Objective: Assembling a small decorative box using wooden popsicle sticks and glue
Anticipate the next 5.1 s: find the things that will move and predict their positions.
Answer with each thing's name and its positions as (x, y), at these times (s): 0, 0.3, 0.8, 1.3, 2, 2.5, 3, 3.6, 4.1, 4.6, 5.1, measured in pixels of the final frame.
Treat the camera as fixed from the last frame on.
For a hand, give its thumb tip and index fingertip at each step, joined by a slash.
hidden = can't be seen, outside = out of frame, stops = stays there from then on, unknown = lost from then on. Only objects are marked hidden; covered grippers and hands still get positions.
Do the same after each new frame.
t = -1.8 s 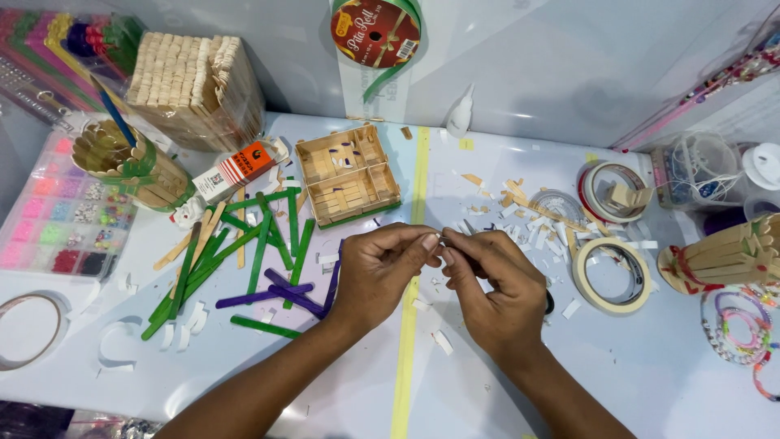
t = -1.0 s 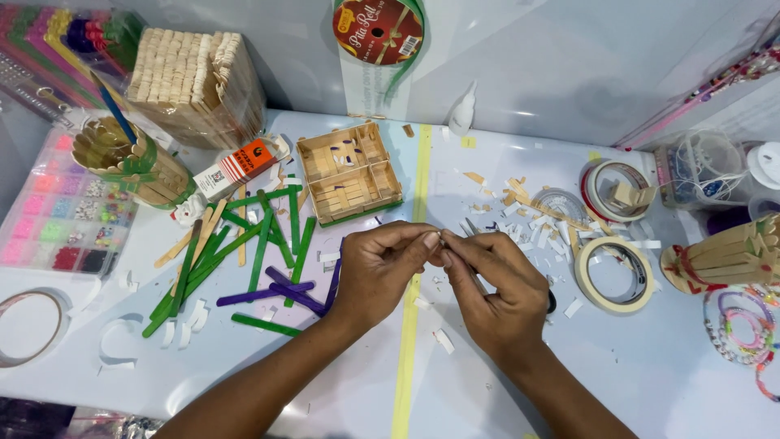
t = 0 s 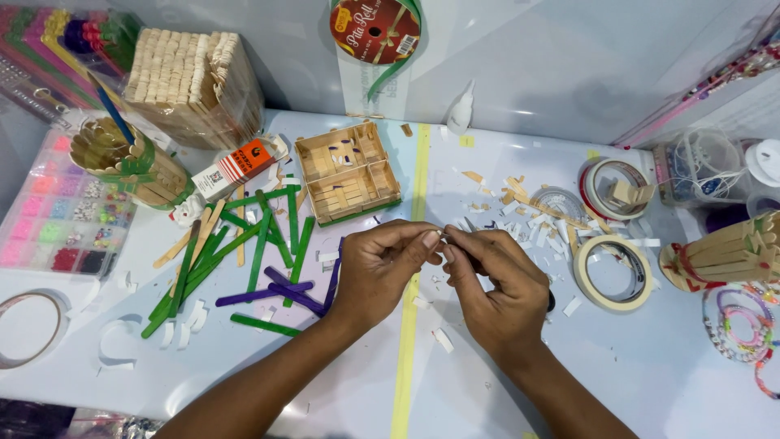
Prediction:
left hand: (435, 236)/(444, 230) (436, 236)/(445, 230) (435, 236)/(442, 229) (433, 234)/(443, 230) (433, 235)/(442, 231) (434, 233)/(442, 228) (431, 235)/(440, 233) (430, 231)/(440, 233) (430, 233)/(439, 233) (419, 221)/(428, 222) (428, 232)/(440, 235)

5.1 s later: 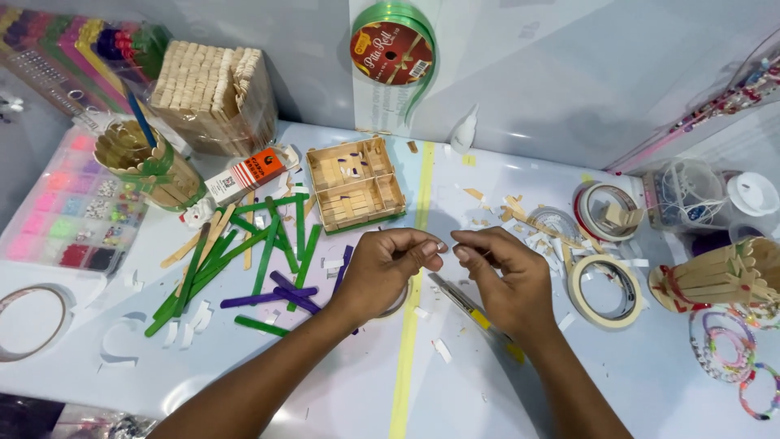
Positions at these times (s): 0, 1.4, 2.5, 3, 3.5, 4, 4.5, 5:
wooden popsicle stick box: (356, 184) (356, 184) (356, 184) (356, 184) (356, 184) (362, 180) (405, 222) (402, 220)
small purple stick piece: (456, 246) (447, 250) (456, 247) (479, 239) (474, 235) (480, 233) (436, 238) (388, 224)
left hand: (433, 242)/(444, 247) (441, 253)/(445, 246) (428, 268)/(434, 268) (410, 259)/(421, 263) (319, 236)/(331, 210) (339, 213)/(338, 207) (379, 220)/(384, 231) (380, 223)/(383, 232)
right hand: (462, 252)/(452, 238) (451, 253)/(445, 247) (461, 250)/(455, 245) (489, 239)/(479, 237) (485, 235)/(476, 237) (490, 234)/(479, 233) (442, 239)/(437, 238) (399, 221)/(392, 224)

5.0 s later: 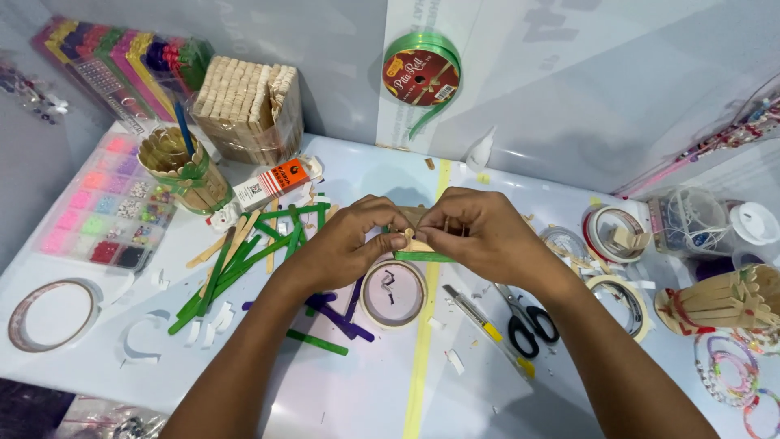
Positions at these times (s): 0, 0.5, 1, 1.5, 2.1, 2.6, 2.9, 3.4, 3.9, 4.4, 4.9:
left hand: (407, 233)/(409, 242) (400, 225)/(404, 238) (397, 222)/(404, 235) (398, 223)/(401, 237) (396, 220)/(401, 235) (395, 220)/(398, 238) (396, 220)/(397, 238) (394, 219)/(397, 236) (393, 218)/(397, 233) stops
right hand: (425, 232)/(418, 235) (414, 233)/(412, 234) (414, 235)/(405, 233) (413, 238)/(404, 233) (415, 234)/(403, 232) (412, 235)/(405, 235) (412, 237)/(410, 234) (410, 233)/(416, 239) (410, 230)/(413, 236) (404, 238)/(412, 234) (407, 241)/(407, 232)

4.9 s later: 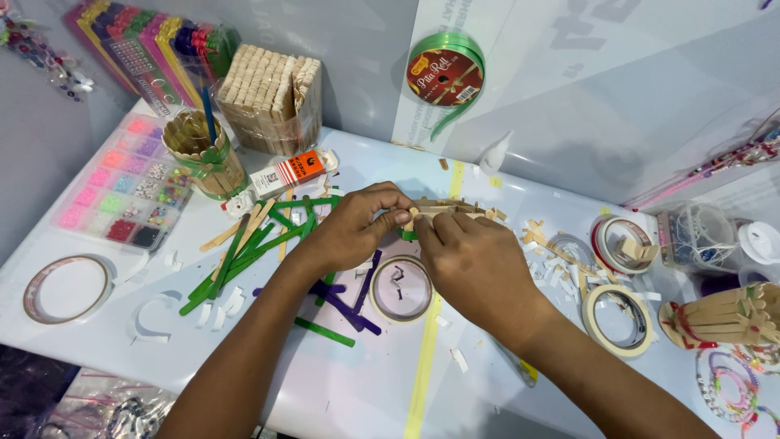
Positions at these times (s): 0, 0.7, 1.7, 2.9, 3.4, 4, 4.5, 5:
wooden popsicle stick box: (445, 217) (446, 216) (443, 212) (444, 217) (456, 213) (460, 219) stops
small purple stick piece: hidden hidden (410, 222) hidden (418, 224) hidden hidden (425, 240)
left hand: (409, 210)/(413, 226) (407, 207)/(416, 218) (406, 208)/(413, 218) (425, 218)/(430, 221) (412, 210)/(421, 217) (427, 239)/(421, 235) stops
right hand: (423, 238)/(424, 229) (434, 262)/(418, 224) (461, 232)/(455, 203) (466, 216)/(462, 217) (481, 241)/(477, 193) (481, 241)/(474, 215) stops

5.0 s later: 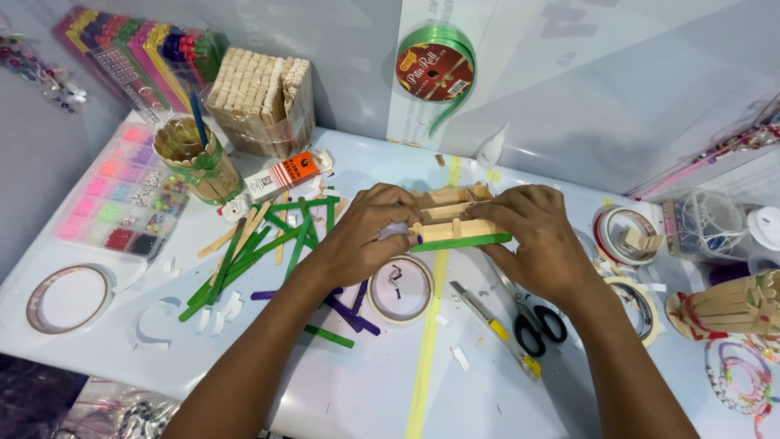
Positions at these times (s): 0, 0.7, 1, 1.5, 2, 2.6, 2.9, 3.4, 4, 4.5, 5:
wooden popsicle stick box: (456, 217) (457, 219) (457, 218) (460, 214) (445, 219) (403, 202) (400, 191) (453, 205) (483, 206) (451, 254) (501, 205)
small purple stick piece: (419, 239) (422, 237) (423, 236) (439, 235) hidden hidden hidden hidden hidden hidden hidden
thin white tape roll: (400, 289) (400, 289) (400, 289) (400, 289) (400, 289) (400, 289) (400, 289) (400, 289) (396, 300) (355, 314) (353, 312)
left hand: (416, 237)/(413, 239) (421, 241)/(416, 241) (414, 214)/(433, 190) (431, 255)/(444, 211) (417, 247)/(412, 243) (390, 220)/(386, 222) (394, 224)/(387, 223) (443, 247)/(442, 244) (399, 274)/(409, 270) (372, 285)/(380, 281) (346, 250)/(352, 243)
right hand: (477, 240)/(468, 215) (476, 242)/(468, 219) (479, 240)/(473, 214) (482, 229)/(482, 209) (468, 238)/(466, 225) (439, 229)/(442, 182) (478, 205)/(472, 193) (493, 220)/(478, 218) (510, 208)/(513, 203) (465, 288)/(463, 266) (527, 235)/(546, 209)

